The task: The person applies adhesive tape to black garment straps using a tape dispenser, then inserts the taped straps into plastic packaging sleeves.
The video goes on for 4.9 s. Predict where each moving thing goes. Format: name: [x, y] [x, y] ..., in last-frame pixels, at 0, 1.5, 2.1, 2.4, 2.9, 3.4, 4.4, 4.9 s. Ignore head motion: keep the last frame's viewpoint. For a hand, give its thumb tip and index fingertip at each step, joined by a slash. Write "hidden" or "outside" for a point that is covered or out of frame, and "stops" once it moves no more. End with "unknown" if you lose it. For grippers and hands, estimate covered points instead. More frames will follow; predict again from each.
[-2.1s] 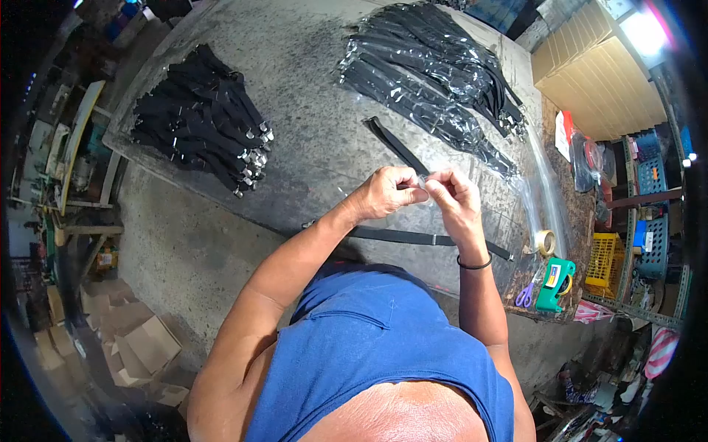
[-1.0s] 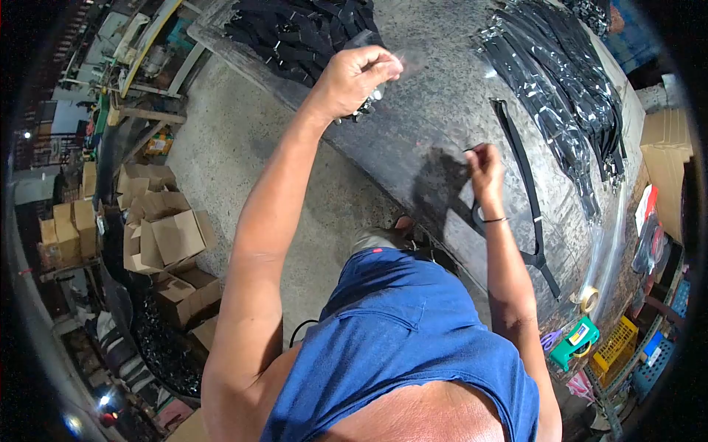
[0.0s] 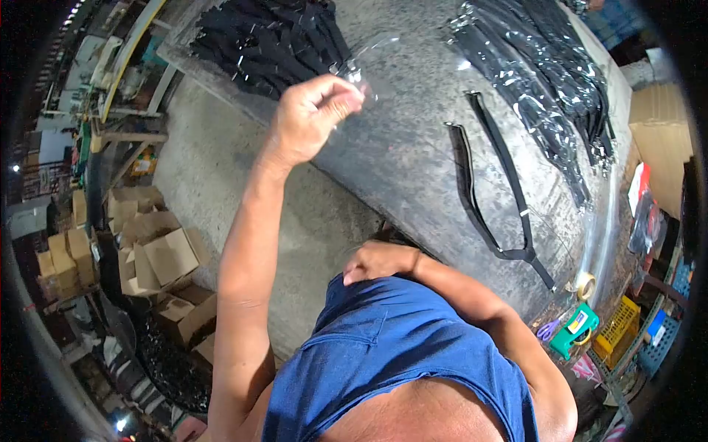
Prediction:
black Y-shaped suspenders: [525, 227] [516, 260] [512, 261] [511, 264] [510, 261] [508, 261] [487, 250] [487, 251]
clear plastic sleeve: [363, 55] [407, 131] [425, 178] [425, 180] [427, 178] [424, 166] [405, 174] [408, 176]
left hand: [355, 98]/[355, 101] [483, 190]/[470, 190] [479, 193]/[464, 200] [485, 196]/[468, 202] [492, 193]/[473, 199] [491, 197]/[476, 203] [464, 195]/[447, 202] [473, 202]/[454, 208]
right hand: [357, 266]/[359, 263] [499, 205]/[508, 196] [497, 220]/[507, 204] [496, 225]/[508, 207] [491, 221]/[506, 193] [485, 218]/[502, 187] [482, 221]/[479, 214] [482, 220]/[486, 211]

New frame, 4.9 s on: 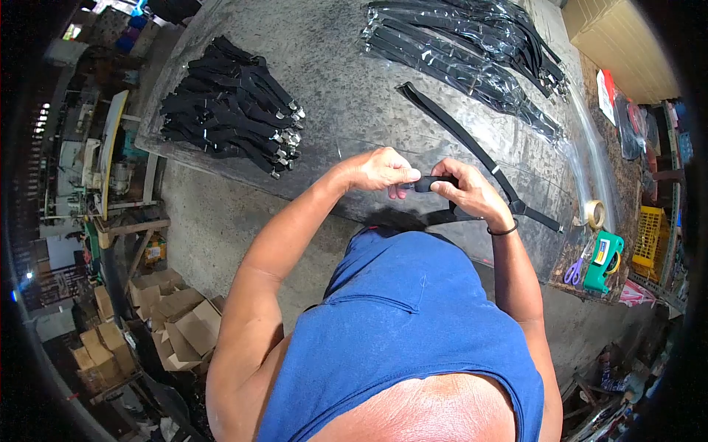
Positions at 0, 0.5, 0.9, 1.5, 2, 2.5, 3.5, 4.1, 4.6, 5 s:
black Y-shaped suspenders: [454, 214] [457, 214] [470, 213] [493, 215] [491, 220] [484, 214] [479, 202] stops
clear plastic sleeve: [354, 177] [358, 177] [361, 185] [373, 182] [369, 184] [374, 182] [370, 167] [364, 177] stops
left hand: [419, 176]/[407, 189] [418, 177]/[408, 187] [420, 192]/[408, 198] [413, 192]/[402, 191] [406, 189]/[392, 192] [422, 191]/[411, 191] [441, 192]/[430, 190] [431, 194]/[426, 192] [432, 195]/[429, 193] [426, 197]/[422, 190]
right hand: [435, 188]/[438, 180] [445, 196]/[445, 190] [440, 206]/[442, 202] [435, 199]/[437, 196] [432, 197]/[436, 195] [446, 203]/[450, 201] [444, 199]/[450, 196] [437, 208]/[444, 205] [433, 204]/[442, 201] [435, 201]/[442, 205]

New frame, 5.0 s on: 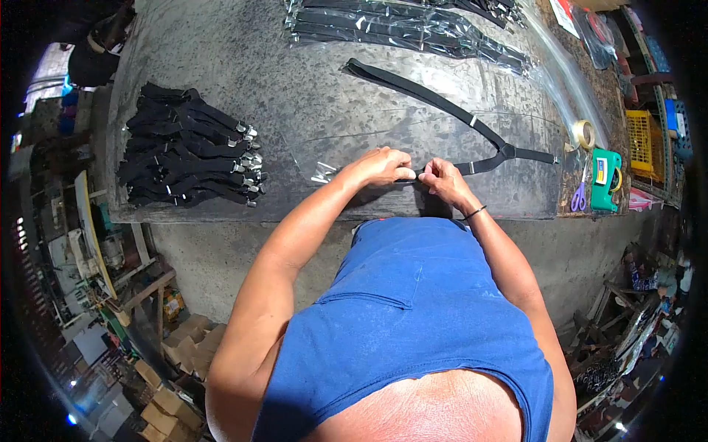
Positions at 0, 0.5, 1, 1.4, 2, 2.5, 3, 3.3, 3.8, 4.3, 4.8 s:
clear plastic sleeve: [337, 175] [329, 193] [330, 189] [328, 180] [337, 183] [347, 184] [358, 182] [343, 184] stops
clear plastic sleeve: hidden hidden hidden hidden hidden hidden hidden [486, 99] [476, 88] [531, 90] [517, 139]
left hand: [410, 177]/[403, 168] [311, 214]/[307, 202] [254, 211]/[250, 204] [217, 198]/[212, 185] [439, 168]/[436, 156] [444, 163]/[438, 159] [459, 161]/[452, 158] [448, 145]/[442, 140] [474, 127]/[469, 126] [526, 113]/[520, 102] [509, 141]/[508, 135]
right hand: [421, 176]/[428, 177] [426, 170]/[434, 173] [438, 168]/[445, 171] [452, 167]/[459, 171] [459, 167]/[465, 169] [480, 164]/[483, 160] [484, 160]/[483, 158] [514, 152]/[511, 149] [513, 112]/[517, 107] [537, 109]/[538, 102] [518, 124]/[522, 126]

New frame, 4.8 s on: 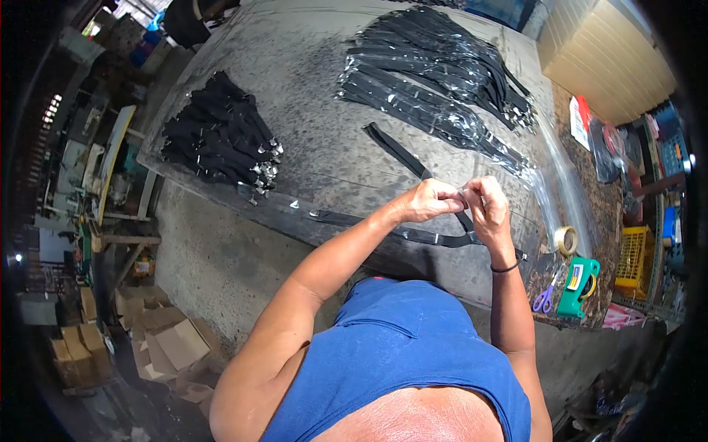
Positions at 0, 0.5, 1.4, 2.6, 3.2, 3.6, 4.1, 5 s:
clear plastic sleeve: [454, 197] [364, 134] [303, 131] [302, 154] [305, 153] [306, 153] stops
left hand: [459, 208]/[463, 205] [338, 117]/[343, 122] [346, 132]/[349, 137] [381, 160]/[385, 160] [375, 152]/[375, 154] [372, 157]/[372, 156] [378, 158]/[377, 158] [380, 153]/[380, 154]
right hand: [466, 191]/[470, 195] [407, 145]/[409, 140] [362, 134]/[369, 129] [391, 153]/[393, 151] [404, 156]/[408, 151] [403, 161]/[406, 156] [402, 167]/[402, 161] [409, 165]/[411, 160]

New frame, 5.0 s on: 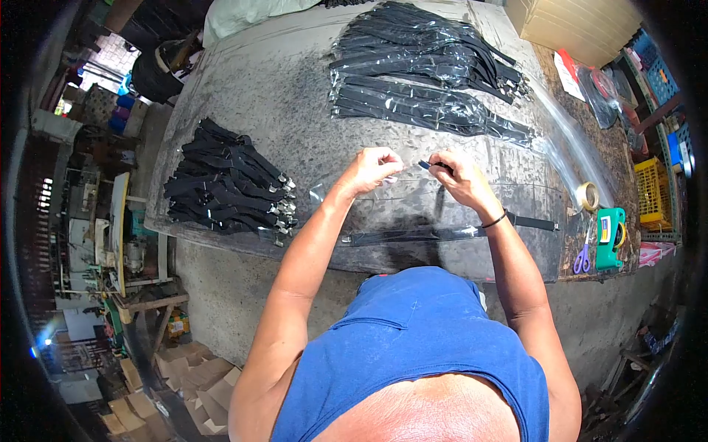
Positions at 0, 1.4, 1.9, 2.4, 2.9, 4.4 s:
black Y-shaped suspenders: [471, 232] [471, 230] [473, 228] [471, 227] [472, 226] [476, 186]
clear plastic sleeve: [332, 186] [338, 180] [339, 178] [338, 176] [353, 170] [382, 148]
left hand: [401, 165]/[400, 167] [416, 179]/[413, 183] [412, 172]/[409, 178] [414, 176]/[410, 178] [424, 178]/[419, 179] [390, 138]/[396, 117]
right hand: [434, 171]/[434, 166] [439, 185]/[441, 179] [434, 185]/[434, 167] [435, 185]/[436, 171] [445, 179]/[441, 175] [429, 150]/[432, 153]

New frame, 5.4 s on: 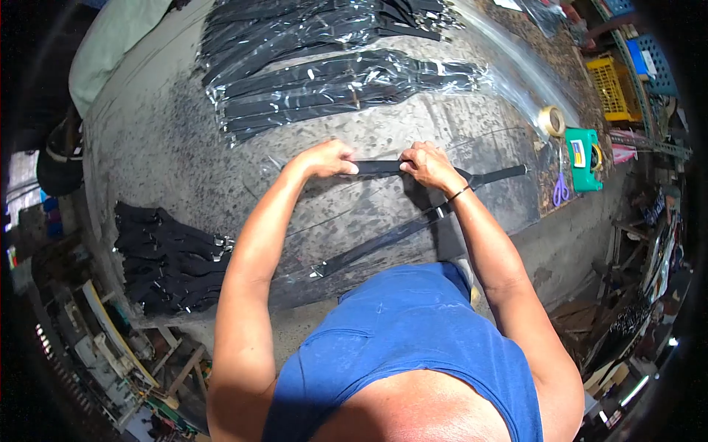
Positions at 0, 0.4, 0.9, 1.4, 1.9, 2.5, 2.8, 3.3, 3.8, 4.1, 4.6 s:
black Y-shaped suspenders: [442, 204] [446, 206] [449, 207] [448, 206] [446, 206] [445, 206] [452, 201] [454, 176] stops
clear plastic sleeve: [310, 169] [306, 167] [310, 163] [321, 163] [337, 168] [343, 167] [353, 169] stops
clear plastic sleeve: hidden hidden hidden hidden hidden hidden hidden hidden [530, 103] [521, 95] [542, 81]
left hand: [357, 173]/[350, 168] [371, 172]/[365, 167] [379, 172]/[374, 167] [395, 173]/[390, 170] [421, 174]/[414, 173] [434, 175]/[426, 174] [438, 176]/[428, 170] [444, 209]/[442, 193] [487, 234]/[478, 237] [472, 267]/[462, 275] [460, 274]/[454, 280]
right hand: [400, 167]/[401, 161] [425, 168]/[426, 164] [439, 169]/[438, 166] [439, 169]/[440, 167] [437, 168]/[437, 165] [441, 165]/[440, 158] [482, 171]/[484, 162] [499, 177]/[503, 170] [543, 127]/[541, 122] [528, 101]/[528, 93] [549, 81]/[545, 79]

